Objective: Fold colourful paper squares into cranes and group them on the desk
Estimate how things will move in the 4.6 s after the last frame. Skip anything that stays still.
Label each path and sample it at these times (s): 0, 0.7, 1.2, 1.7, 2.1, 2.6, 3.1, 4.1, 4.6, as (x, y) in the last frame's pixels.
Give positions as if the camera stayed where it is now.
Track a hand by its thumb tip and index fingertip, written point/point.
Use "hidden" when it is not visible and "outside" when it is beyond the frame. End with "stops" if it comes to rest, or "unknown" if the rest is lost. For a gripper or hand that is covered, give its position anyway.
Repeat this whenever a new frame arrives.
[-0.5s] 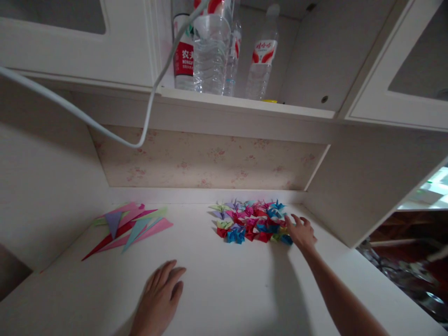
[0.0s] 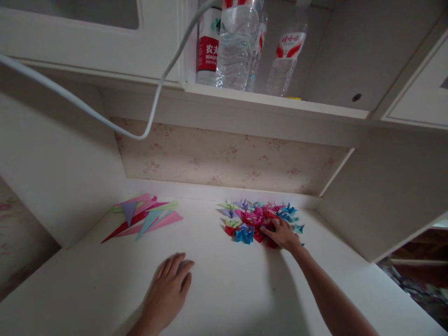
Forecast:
red paper crane: (230, 231) (230, 231) (230, 231) (230, 231) (230, 231) (228, 234) (227, 238) (196, 237) (196, 237)
dark blue paper crane: (296, 247) (296, 247) (296, 247) (296, 247) (296, 247) (284, 242) hidden hidden hidden
bunch of blue, yellow and green cranes: (274, 226) (272, 230) (231, 212) (152, 215) (152, 215) (152, 215) (152, 215) (152, 215) hidden
left hand: (188, 274)/(194, 263) (186, 276)/(193, 265) (186, 276)/(192, 266) (184, 279)/(191, 268) (199, 282)/(203, 265) (256, 260)/(253, 231) (230, 242)/(232, 231) (173, 220)/(179, 212) (158, 229)/(161, 216)
right hand: (264, 228)/(269, 219) (266, 232)/(269, 224) (223, 215)/(227, 220) (158, 205)/(169, 194) (240, 233)/(238, 232) (268, 256)/(271, 233) (241, 233)/(245, 212) (226, 222)/(224, 213) (185, 206)/(187, 196)

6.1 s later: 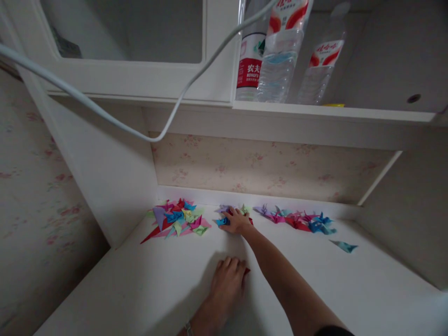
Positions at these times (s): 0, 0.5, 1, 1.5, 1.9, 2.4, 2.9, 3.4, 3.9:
bunch of pink and blue cranes: (228, 220) (233, 219) (209, 206) hidden hidden hidden hidden hidden hidden
lavender paper crane: (224, 209) (224, 209) (224, 209) (224, 209) (224, 209) (224, 207) (214, 212) hidden hidden
right hand: (221, 227)/(223, 212) (231, 222)/(232, 221) (207, 198)/(208, 199) (228, 240)/(236, 222) (230, 223)/(238, 209) (227, 212)/(228, 209) (222, 211)/(222, 210) (208, 220)/(209, 212) (270, 220)/(282, 210)

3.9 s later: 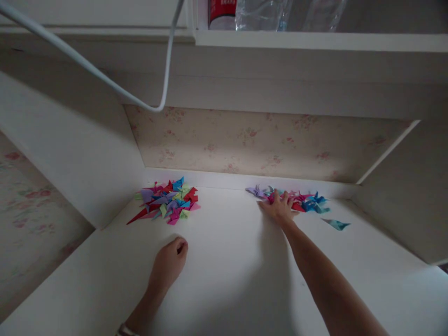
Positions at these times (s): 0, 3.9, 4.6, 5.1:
bright blue paper crane: hidden (291, 196) (269, 194) hidden
right hand: (261, 200)/(275, 190) (290, 196)/(291, 194) (212, 193)/(214, 191) unknown

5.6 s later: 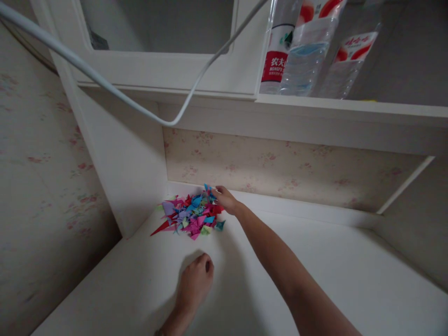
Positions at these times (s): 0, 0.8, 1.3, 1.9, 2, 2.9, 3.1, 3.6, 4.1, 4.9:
left hand: (208, 263)/(211, 268) (213, 266)/(214, 270) (244, 285)/(246, 293) (245, 289)/(247, 296) (246, 289)/(247, 297) (245, 290)/(247, 296) (245, 290)/(247, 297) (245, 290)/(247, 297) (246, 290)/(248, 297) (195, 226)/(192, 229)

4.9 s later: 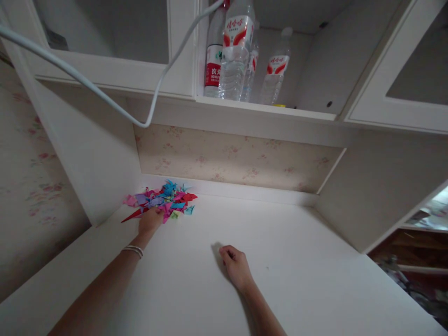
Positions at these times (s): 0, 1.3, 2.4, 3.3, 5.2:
magenta paper crane: (165, 213) (213, 261) (212, 259) (219, 255) (237, 198)
left hand: (164, 210)/(162, 213) (215, 252)/(213, 249) (212, 247)/(210, 248) (216, 252)/(216, 254) (237, 200)/(236, 203)
right hand: (222, 248)/(220, 257) (217, 254)/(213, 258) (215, 256)/(213, 258) (222, 249)/(218, 252) unknown

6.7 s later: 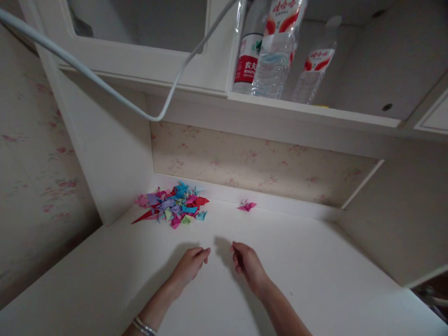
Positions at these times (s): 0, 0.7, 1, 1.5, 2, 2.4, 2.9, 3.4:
light green paper crane: (188, 219) (188, 221) (203, 227) (219, 258) stops
left hand: (212, 248)/(207, 262) (209, 261)/(210, 268) (210, 254)/(210, 262) (212, 255)/(215, 246) (215, 258)/(215, 249) (215, 257)/(213, 253) stops
right hand: (232, 244)/(227, 254) (195, 227)/(187, 224) (209, 234)/(206, 232) (228, 262)/(223, 261) (229, 259)/(225, 259) stops

